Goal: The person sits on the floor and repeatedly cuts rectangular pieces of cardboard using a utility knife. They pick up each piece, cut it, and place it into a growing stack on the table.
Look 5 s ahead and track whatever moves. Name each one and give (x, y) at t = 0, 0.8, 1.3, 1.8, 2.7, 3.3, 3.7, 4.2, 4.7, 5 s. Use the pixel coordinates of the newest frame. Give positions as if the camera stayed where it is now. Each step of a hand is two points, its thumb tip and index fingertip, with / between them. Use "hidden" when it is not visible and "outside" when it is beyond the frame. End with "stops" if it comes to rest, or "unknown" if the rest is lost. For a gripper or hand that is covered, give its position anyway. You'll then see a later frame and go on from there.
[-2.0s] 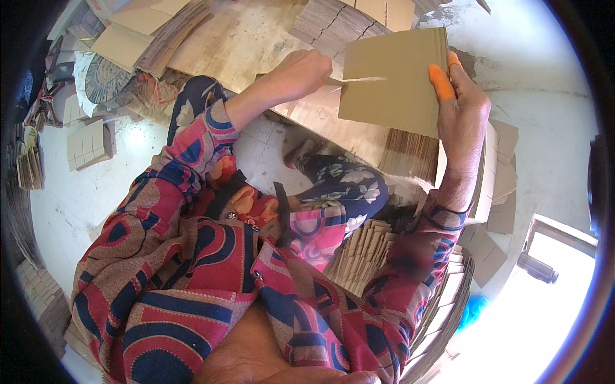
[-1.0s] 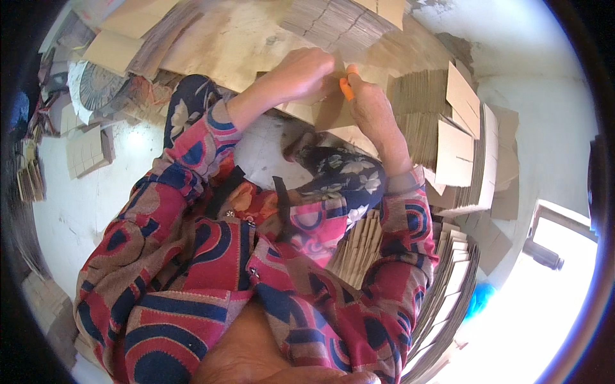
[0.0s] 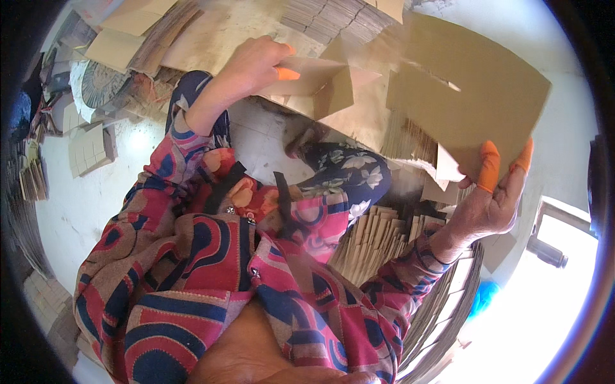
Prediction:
long two-slot cardboard strip: (309, 77) (288, 79) (306, 81) (293, 92) (124, 17) (131, 23) stops
square single-slot cardboard piece: (333, 82) (330, 108) (347, 73) (320, 112) hidden hidden hidden hidden hidden hidden
square single-slot cardboard piece: (464, 94) (307, 53) (297, 82) (288, 98) hidden hidden hidden hidden hidden hidden
square single-slot cardboard piece: hidden (452, 145) (452, 145) (452, 145) (452, 145) (466, 147) (485, 117) (470, 87) (469, 98) (435, 88)
long two-slot cardboard strip: outside outside outside outside outside outside outside outside (339, 82) (333, 86)
left hand: (295, 69)/(284, 58) (297, 70)/(297, 66) (296, 74)/(302, 66) (309, 85)/(334, 64) (124, 33)/(124, 25) (192, 11)/(181, 4) (338, 1)/outside outside (327, 72)/(326, 67) (335, 76)/(329, 74)
right hand: (492, 148)/(517, 134) (342, 69)/(356, 40) (307, 103)/(333, 68) (323, 101)/(333, 76) (360, 109)/(366, 91) (450, 158)/(453, 163) (493, 174)/(508, 168) (478, 146)/(487, 142) (494, 138)/(505, 127) (474, 114)/(485, 100)

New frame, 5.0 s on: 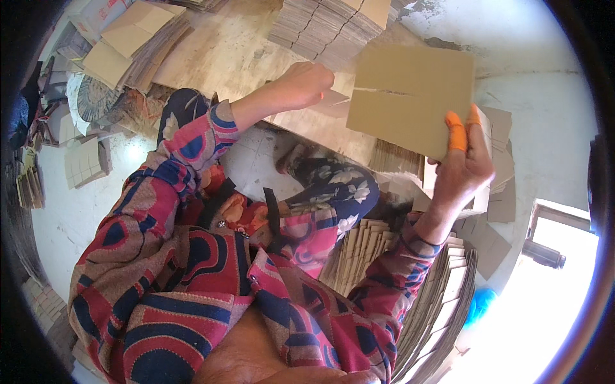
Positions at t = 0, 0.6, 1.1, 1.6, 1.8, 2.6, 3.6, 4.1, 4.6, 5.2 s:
square single-slot cardboard piece: (411, 99) (353, 97) (355, 96) (342, 111) (345, 111) (338, 112) (336, 111) (331, 111) (328, 130) (328, 129)
long two-slot cardboard strip: (317, 102) (313, 110) (314, 107) (314, 105) (317, 101) (309, 97) (309, 99) (302, 100) (294, 100) (292, 102)
square single-slot cardboard piece: hidden (444, 158) (444, 158) (444, 158) (444, 159) (449, 153) (458, 139) (424, 91) (363, 77) (350, 77)
left hand: (319, 91)/(313, 89) (320, 96)/(315, 91) (316, 94)/(314, 89) (321, 96)/(312, 90) (312, 99)/(302, 83) (294, 87)/(286, 70) (293, 84)/(283, 72) (296, 84)/(294, 76) stops
right hand: (457, 122)/(467, 107) (385, 103)/(391, 95) (378, 105)/(383, 99) (385, 131)/(422, 122) (414, 165)/(434, 167) (437, 162)/(440, 157) (456, 153)/(458, 151) (477, 108)/(498, 90) (416, 70)/(433, 50) (396, 68)/(413, 49)

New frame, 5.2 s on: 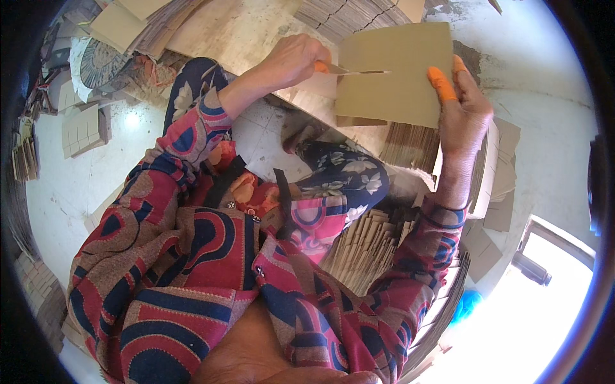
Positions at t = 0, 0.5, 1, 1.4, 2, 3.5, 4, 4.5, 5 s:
square single-slot cardboard piece: (359, 121) (378, 82) (354, 88) (342, 124) hidden hidden hidden hidden hidden
long two-slot cardboard strip: (317, 84) (328, 85) (327, 84) (324, 101) outside outside stops
square single-slot cardboard piece: (394, 75) (331, 79) (323, 93) (321, 103) hidden hidden hidden hidden hidden
square single-slot cardboard piece: hidden (455, 152) (455, 152) (455, 152) (451, 151) (440, 108) (424, 95) (424, 95) (426, 102)
left hand: (325, 70)/(323, 63) (325, 70)/(326, 63) (328, 64)/(352, 46) (318, 76)/(334, 75) (213, 23)/outside outside outside outside outside
right hand: (435, 74)/(452, 58) (336, 107)/(363, 67) (347, 93)/(368, 92) (355, 107)/(354, 104) (427, 151)/(450, 155) (437, 166)/(442, 163) (415, 143)/(423, 140) (412, 143)/(420, 139) (413, 150)/(423, 146)

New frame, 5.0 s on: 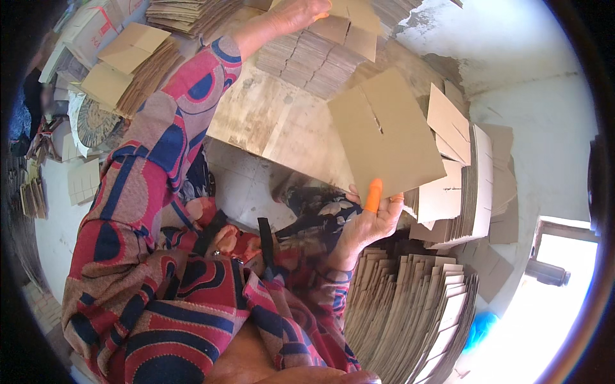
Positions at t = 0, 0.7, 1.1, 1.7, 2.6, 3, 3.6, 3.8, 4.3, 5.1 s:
square single-slot cardboard piece: (385, 134) (454, 174) (417, 143) (367, 124) (322, 116) (314, 146) (323, 144) (322, 146) (308, 152) (310, 173)
long two-slot cardboard strip: (332, 13) (329, 113) (303, 134) (294, 137) (290, 131) (290, 144) (295, 140) (294, 141) (280, 140) (274, 138)
square single-slot cardboard piece: (440, 194) (440, 194) (440, 194) (440, 194) (440, 194) (440, 194) (444, 188) (448, 187) (370, 138) (297, 127)
left hand: (328, 17)/(322, 11) (295, 123)/(316, 110) (296, 120)/(295, 118) (298, 122)/(291, 116) (299, 114)/(296, 107) (295, 121)/(291, 117) (287, 126)/(283, 110) (276, 126)/(267, 108) (264, 132)/(258, 119) (269, 130)/(264, 124)
right hand: (380, 187)/(393, 180) (441, 231)/(469, 229) (443, 199)/(460, 182) (406, 141)/(425, 115) (356, 122)/(360, 97) (324, 155)/(347, 129) (424, 193)/(431, 203) (442, 200)/(443, 206) (426, 161)/(461, 134) (337, 127)/(355, 94)

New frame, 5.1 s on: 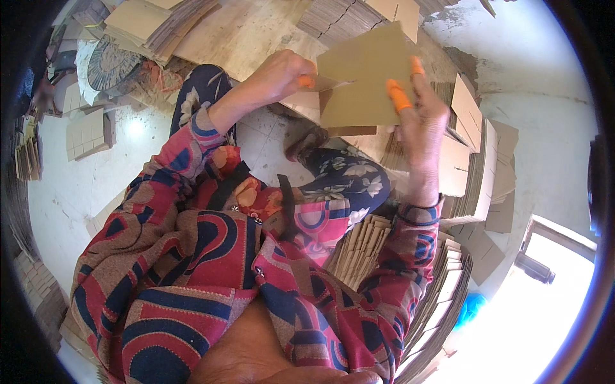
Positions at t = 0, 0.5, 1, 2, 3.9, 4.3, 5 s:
square single-slot cardboard piece: (351, 130) (368, 90) (335, 135) hidden hidden hidden hidden
long two-slot cardboard strip: (317, 91) (337, 89) (319, 111) outside outside stops
square single-slot cardboard piece: (365, 79) (329, 96) (314, 111) hidden hidden hidden hidden
square single-slot cardboard piece: (455, 165) (455, 165) (455, 165) (455, 165) (499, 144) (458, 106) (481, 127)
long two-slot cardboard strip: (392, 12) (392, 12) (392, 12) (392, 12) (392, 12) (382, 4) (422, 3)
left hand: (311, 83)/(306, 77) (315, 85)/(317, 69) (319, 79)/(339, 58) (191, 50)/(199, 13) (347, 12)/outside (359, 10)/(362, 4) outside
right hand: (390, 88)/(408, 63) (340, 104)/(387, 76) (351, 110)/(352, 91) (335, 142)/(343, 133) (496, 197)/(502, 197) (458, 160)/(464, 156) (472, 187)/(482, 185)

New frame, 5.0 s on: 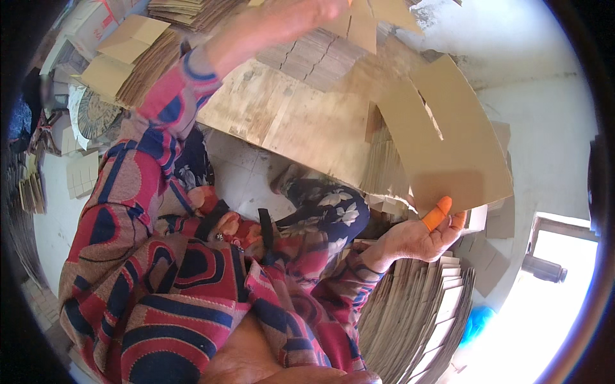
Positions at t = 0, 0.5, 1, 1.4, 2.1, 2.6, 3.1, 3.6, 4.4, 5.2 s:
square single-slot cardboard piece: (445, 139) (418, 130) (372, 117) (342, 109) (318, 129) (321, 131) (318, 129) (313, 155) (306, 157) (328, 122)
long two-slot cardboard strip: (351, 12) (298, 119) (296, 117) (295, 121) (298, 126) (295, 126) (287, 125) (271, 126) (274, 127) (297, 130)
square single-slot cardboard piece: hidden hidden hidden (430, 183) (430, 183) (434, 175) (459, 150) (340, 104) (294, 111) (284, 138)
left hand: (328, 8)/outside (294, 110)/(300, 99) (298, 110)/(298, 101) (302, 110)/(300, 102) (308, 114)/(309, 101) (278, 114)/(278, 83) (266, 111)/(264, 85) (274, 108)/(274, 101) (280, 111)/(275, 107) (283, 119)/(283, 111)
right hand: (449, 206)/(461, 202) (457, 176)/(474, 161) (415, 134)/(429, 120) (377, 115)/(383, 103) (319, 137)/(340, 107) (402, 177)/(431, 178) (469, 181)/(490, 173) (395, 110)/(414, 86) (324, 113)/(341, 80) (310, 136)/(355, 108)

